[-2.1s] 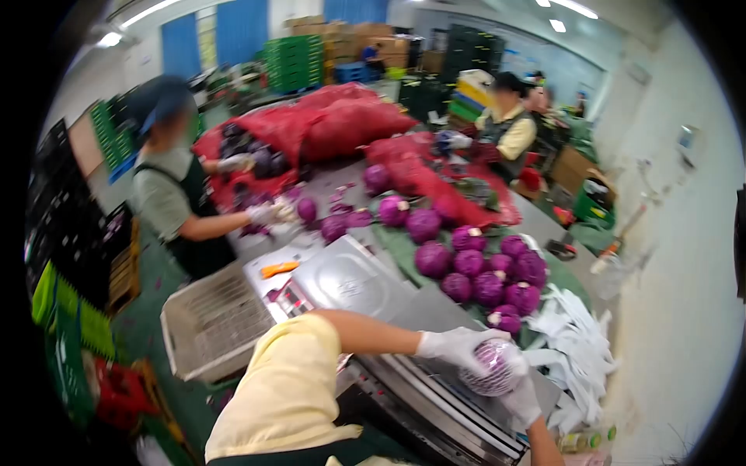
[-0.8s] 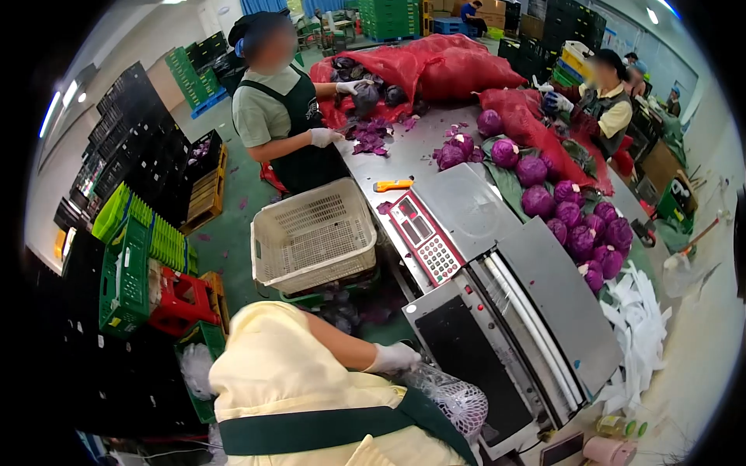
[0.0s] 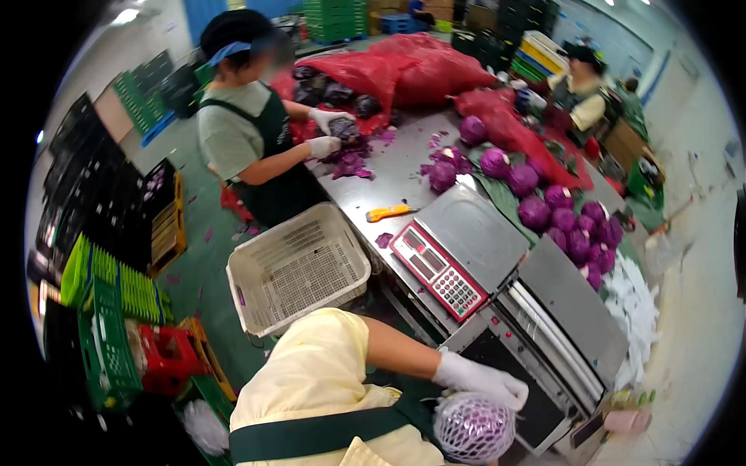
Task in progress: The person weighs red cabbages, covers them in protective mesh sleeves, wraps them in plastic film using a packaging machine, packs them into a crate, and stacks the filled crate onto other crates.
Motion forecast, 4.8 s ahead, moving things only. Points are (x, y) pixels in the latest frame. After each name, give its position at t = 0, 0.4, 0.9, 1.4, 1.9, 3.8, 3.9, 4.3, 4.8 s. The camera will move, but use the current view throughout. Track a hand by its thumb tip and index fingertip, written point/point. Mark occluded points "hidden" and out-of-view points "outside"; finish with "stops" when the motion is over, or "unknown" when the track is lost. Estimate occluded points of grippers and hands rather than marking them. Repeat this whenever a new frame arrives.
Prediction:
red cabbage in mesh and film: (474, 426) (469, 439) outside outside outside hidden hidden hidden hidden
small red cabbage: (442, 176) hidden hidden hidden hidden (445, 170) (445, 167) (487, 194) (495, 232)
left hand: (511, 413)/(503, 414) (508, 404)/(510, 402) outside outside outside (460, 183)/(449, 153) (454, 177)/(440, 154) (488, 206)/(494, 171) (497, 247)/(515, 215)
right hand: (499, 399)/(486, 390) (517, 465)/(513, 436) outside outside outside (536, 464)/(548, 463) (548, 457)/(546, 455) (548, 447)/(544, 442) (608, 426)/(610, 422)

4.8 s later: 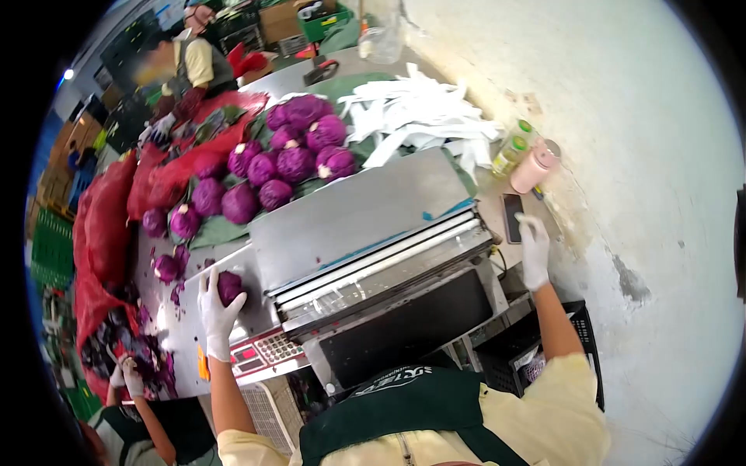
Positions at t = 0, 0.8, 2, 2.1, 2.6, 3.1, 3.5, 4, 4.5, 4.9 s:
small red cabbage: (228, 288) (224, 293) (224, 293) (224, 293) (238, 294) (301, 384) (329, 391) (375, 205) (423, 205) (384, 209)
small red cabbage: (166, 268) (166, 268) (166, 268) (166, 268) (166, 268) (166, 268) (166, 268) (164, 267) (164, 253) (229, 301)
white foam mesh sleeve: hidden (358, 170) (265, 360) (246, 339) (221, 293) (291, 379) (330, 405) (363, 213) (422, 211) (389, 223)
left hand: (240, 297)/(212, 266) (263, 331)/(243, 317) (265, 346)/(265, 335) (235, 333)/(237, 328) (216, 315)/(230, 303) (231, 364)/(268, 343) (265, 371)/(262, 325) (172, 268)/(144, 266) (165, 257)/(145, 248) (237, 318)/(220, 279)
right hand: (523, 227)/(519, 221) (340, 170)/(330, 160) (244, 292)/(245, 286) (250, 324)/(250, 313) (207, 271)/(217, 273) (285, 327)/(291, 338) (329, 341)/(316, 347) (383, 171)/(376, 177) (434, 174)/(440, 177) (415, 163)/(416, 170)

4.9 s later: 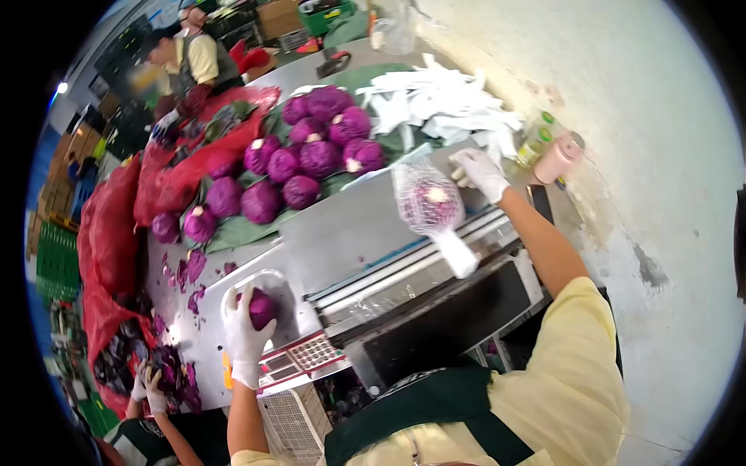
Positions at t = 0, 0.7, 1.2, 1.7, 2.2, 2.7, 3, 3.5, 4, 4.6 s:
small red cabbage: (259, 309) (268, 312) (270, 318) (270, 318) (270, 318) (290, 307) (278, 366) (356, 396) (372, 256) (392, 223)
white foam mesh sleeve: hidden (473, 86) (448, 317) (435, 380) (347, 376) (277, 313) (266, 371) (350, 406) (376, 253) (394, 222)
left hand: (272, 326)/(250, 286) (289, 318)/(243, 295) (434, 319)/(428, 313) (375, 365)/(359, 351) (274, 377)/(283, 367) (273, 327)/(289, 312) (234, 370)/(255, 344) (285, 387)/(269, 351) (352, 248)/(351, 226) (371, 208)/(366, 201)
right hand: (455, 156)/(454, 163) (470, 94)/(473, 94) (464, 283)/(434, 254) (390, 364)/(391, 366) (299, 347)/(293, 339) (255, 291)/(267, 282) (259, 340)/(260, 343) (348, 361)/(326, 363) (417, 222)/(407, 160) (429, 169)/(419, 174)

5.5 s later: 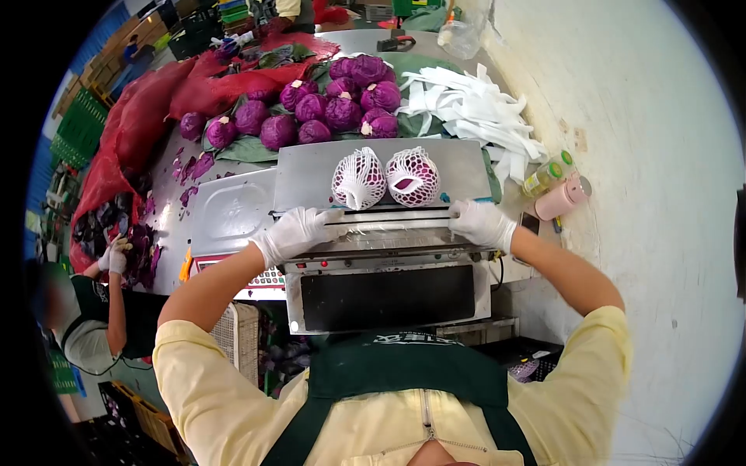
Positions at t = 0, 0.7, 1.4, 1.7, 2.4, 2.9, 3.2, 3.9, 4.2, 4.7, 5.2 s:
small red cabbage: (411, 177) (413, 174) (428, 179) (420, 152) (430, 303) (428, 301) (433, 338) (388, 388) (443, 412) (518, 430) hidden
small red cabbage: (358, 182) (358, 169) (374, 172) (374, 158) (377, 309) (376, 304) (381, 342) (335, 378) (421, 402) (494, 439) hidden
white foam mesh sleeve: (411, 177) (410, 168) (428, 179) (420, 152) (429, 300) (427, 299) (433, 338) (384, 386) (443, 410) (518, 430) hidden
white foam mesh sleeve: (358, 179) (357, 165) (374, 172) (374, 158) (378, 306) (376, 301) (381, 342) (335, 378) (421, 401) (494, 439) hidden
clear plastic film sheet: (390, 233) (384, 174) (399, 179) (398, 170) (404, 290) (402, 298) (406, 341) (359, 380) (430, 404) (505, 434) hidden
left hand: (327, 236)/(350, 228) (349, 181)/(357, 140) (338, 169)/(356, 137) (366, 181)/(369, 134) (366, 287)/(380, 314) (324, 309)/(332, 317) (338, 341)/(345, 342) (360, 340)/(367, 339) (408, 378)/(410, 377) (509, 408)/(503, 405) (460, 395)/(466, 376)
right hand: (457, 230)/(458, 226) (437, 178)/(416, 148) (466, 191)/(455, 174) (431, 178)/(430, 128) (450, 288)/(436, 308) (479, 300)/(470, 307) (462, 333)/(458, 336) (427, 335)/(405, 353) (466, 439)/(502, 396) (519, 432)/(519, 429) (515, 403)/(527, 402)

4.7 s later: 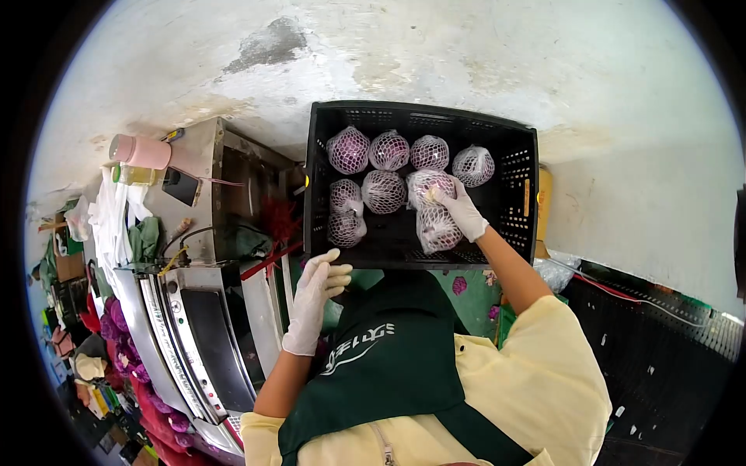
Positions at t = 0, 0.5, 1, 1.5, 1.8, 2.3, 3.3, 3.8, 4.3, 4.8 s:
large red cabbage: (163, 388) (163, 388) (163, 388) (163, 388) (169, 421) (197, 437) (206, 441) stops
white foam mesh sleeve: hidden hidden hidden hidden hidden hidden (192, 439) (244, 453) (158, 437) (195, 465)
left hand: (327, 264)/(336, 256) (285, 337)/(271, 319) (177, 425)/(175, 425) (153, 389)/(160, 399) (162, 423)/(160, 425) (194, 437)/(187, 444) (198, 458)/(197, 453) (207, 462)/(209, 461) (216, 464)/(217, 452) outside/(201, 451)
right hand: (431, 195)/(443, 177) (379, 196)/(385, 172) (202, 247)/(209, 239) (201, 248)/(212, 256) (153, 263)/(158, 256) (142, 311)/(143, 304) (181, 440)/(188, 437) (202, 455)/(199, 451) (180, 442)/(184, 443) (193, 464)/outside

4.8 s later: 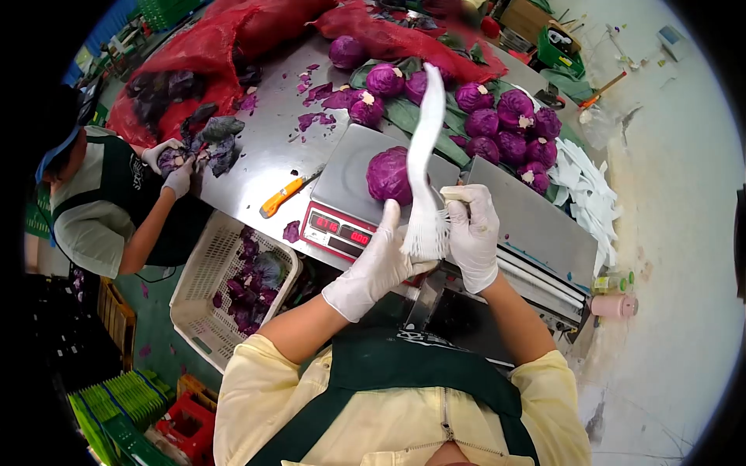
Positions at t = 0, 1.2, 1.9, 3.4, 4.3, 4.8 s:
large red cabbage: (394, 176) (394, 176) (394, 176) (555, 249) stops
white foam mesh sleeve: (424, 169) (372, 294) (389, 160) (551, 247) (546, 242) (546, 242)
clear plastic film sheet: hidden hidden hidden hidden (540, 290) (588, 242)
left hand: (391, 202)/(438, 218) (431, 223)/(423, 219) (352, 173)/(350, 174) (573, 223)/(567, 221) (499, 267)/(515, 260) (564, 257)/(580, 205)
right hand: (451, 202)/(448, 195) (451, 233)/(449, 217) (418, 149)/(419, 152) (583, 240)/(565, 239) (574, 308)/(572, 305) (615, 247)/(618, 235)

